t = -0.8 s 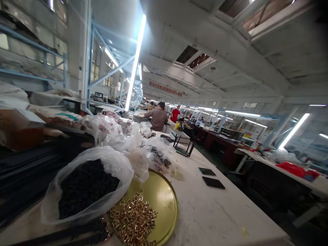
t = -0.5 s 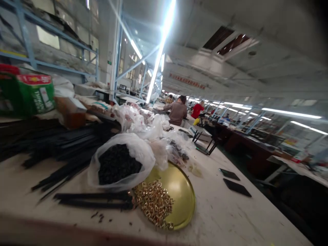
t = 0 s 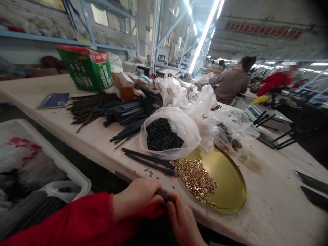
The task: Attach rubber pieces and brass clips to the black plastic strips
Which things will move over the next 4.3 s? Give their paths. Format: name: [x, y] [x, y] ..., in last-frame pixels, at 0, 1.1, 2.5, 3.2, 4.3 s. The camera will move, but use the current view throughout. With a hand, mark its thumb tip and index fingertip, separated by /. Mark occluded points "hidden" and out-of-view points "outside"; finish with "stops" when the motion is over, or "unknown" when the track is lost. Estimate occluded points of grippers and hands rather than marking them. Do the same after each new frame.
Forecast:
black plastic strip: [154, 192] [160, 189] [158, 172] [158, 186] [167, 195]
small black rubber piece: hidden hidden [179, 156] [168, 181] [166, 196]
left hand: [161, 194]/[159, 192] [157, 207]/[160, 202] [159, 176]/[163, 175] [159, 187]/[162, 193] [166, 197]/[169, 188]
right hand: [170, 202]/[166, 197] [158, 181]/[158, 187] [180, 152]/[178, 151] [170, 181]/[169, 182] [170, 196]/[168, 195]

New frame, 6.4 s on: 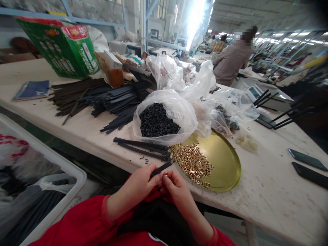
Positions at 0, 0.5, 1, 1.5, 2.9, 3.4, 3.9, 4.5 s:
black plastic strip: [154, 173] [154, 181] [154, 177] [158, 183] [154, 184] [154, 182] [154, 187] [153, 187]
brass clip: [166, 175] [163, 186] [166, 181] [171, 173] [157, 182] [159, 180] [158, 183] [157, 185]
left hand: [161, 175]/[160, 178] [161, 183]/[157, 188] [160, 179]/[158, 184] [157, 185]/[156, 194] [160, 185]/[156, 196] [161, 184]/[157, 193] [161, 186]/[156, 195] [158, 191]/[158, 188]
right hand: [162, 176]/[162, 180] [161, 189]/[154, 189] [161, 183]/[160, 185] [172, 170]/[171, 167] [163, 180]/[160, 181] [160, 178]/[162, 179] [162, 184]/[162, 184] [160, 191]/[159, 193]

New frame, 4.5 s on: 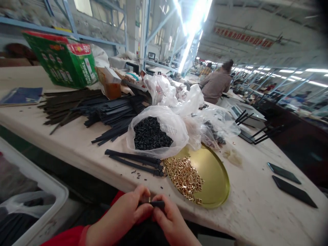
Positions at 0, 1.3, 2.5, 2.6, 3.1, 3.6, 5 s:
black plastic strip: [146, 204] [145, 176] [146, 198] [146, 198] [145, 198] [142, 209] outside
small black rubber piece: hidden [154, 173] [152, 191] [154, 192] [153, 199] [152, 213] outside
left hand: [150, 208]/[150, 205] [148, 175]/[150, 179] [152, 193]/[154, 199] [152, 193]/[154, 200] [149, 200]/[151, 194] [150, 210]/[145, 208] outside
right hand: [153, 208]/[151, 211] [156, 172]/[155, 169] [154, 190]/[149, 184] [155, 189]/[151, 182] [162, 198]/[154, 199] [154, 213]/[155, 216] outside

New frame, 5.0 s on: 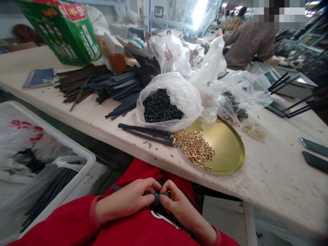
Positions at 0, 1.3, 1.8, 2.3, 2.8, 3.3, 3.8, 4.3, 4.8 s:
black plastic strip: [149, 195] [150, 152] [143, 131] stops
black plastic strip: hidden hidden hidden [146, 151] [141, 142] [140, 143] [141, 169] [143, 169] [149, 159]
small black rubber piece: [157, 198] [161, 151] hidden hidden hidden hidden hidden hidden hidden
small black rubber piece: hidden hidden hidden hidden hidden [169, 114] [167, 144] [168, 148] [171, 147]
left hand: [155, 198]/[162, 194] [157, 150]/[155, 151] [129, 104]/[129, 106] [130, 160]/[141, 156] [146, 139]/[150, 140] [148, 137]/[152, 142] [150, 159]/[159, 158] [152, 158]/[160, 157] [154, 158]/[159, 162]
right hand: [159, 197]/[163, 196] [163, 153]/[162, 150] [161, 137]/[163, 132] [172, 127]/[170, 124] [170, 113]/[165, 112] [168, 113]/[169, 116] [169, 145]/[168, 140] [169, 151]/[169, 146] [172, 147]/[173, 148]

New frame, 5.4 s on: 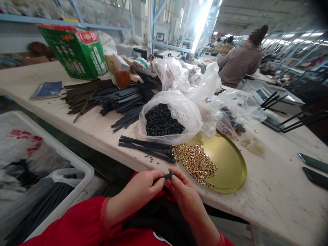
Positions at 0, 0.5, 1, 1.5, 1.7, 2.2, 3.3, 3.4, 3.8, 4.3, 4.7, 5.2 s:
black plastic strip: [156, 180] [158, 181] [166, 177] [164, 171] [166, 172] [163, 172] [163, 177] [164, 177] [163, 183] [161, 181] [160, 165] [154, 153]
brass clip: hidden hidden hidden hidden [182, 159] [173, 166] [172, 171] [169, 175] [166, 181] [164, 179] [160, 164] hidden
left hand: [165, 179]/[163, 188] [162, 181]/[161, 189] [166, 178]/[170, 169] [165, 171]/[164, 177] [168, 172]/[165, 179] [164, 172]/[163, 179] [167, 178]/[166, 184] [168, 179]/[167, 185] [170, 183]/[165, 189] [166, 183]/[161, 187] [164, 167]/[165, 167] [159, 151]/[158, 155]
right hand: [172, 176]/[171, 170] [166, 181]/[165, 177] [168, 177]/[168, 174] [184, 155]/[182, 157] [185, 161]/[183, 163] [176, 166]/[176, 169] [174, 171]/[176, 175] [172, 175]/[173, 176] [172, 179]/[169, 179] [168, 184]/[169, 186] [171, 151]/[169, 156] [171, 128]/[169, 129]

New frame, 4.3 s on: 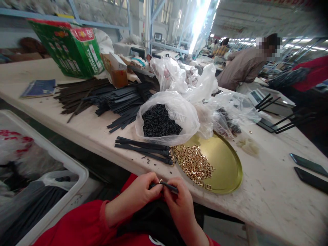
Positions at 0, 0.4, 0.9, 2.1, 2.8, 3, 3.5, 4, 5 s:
black plastic strip: [157, 184] [157, 167] [150, 155] [157, 178] [153, 189] [153, 185] [156, 182] [157, 184] [157, 197]
brass clip: [161, 182] [157, 167] hidden hidden hidden hidden hidden hidden hidden
small black rubber piece: hidden hidden [167, 127] [172, 178] [164, 193] [165, 186] [167, 181] [168, 182] [167, 195]
left hand: [162, 186]/[157, 191] [161, 170]/[162, 170] [155, 154]/[154, 157] [160, 177]/[159, 186] [160, 192]/[158, 200] [159, 187]/[158, 195] [158, 182]/[157, 190] [162, 184]/[158, 193] [164, 196]/[162, 207]
right hand: [165, 187]/[166, 190] [168, 153]/[166, 158] [168, 129]/[166, 130] [171, 178]/[174, 180] [162, 192]/[165, 193] [165, 185]/[163, 182] [170, 180]/[168, 182] [171, 182]/[170, 178] [167, 197]/[169, 193]

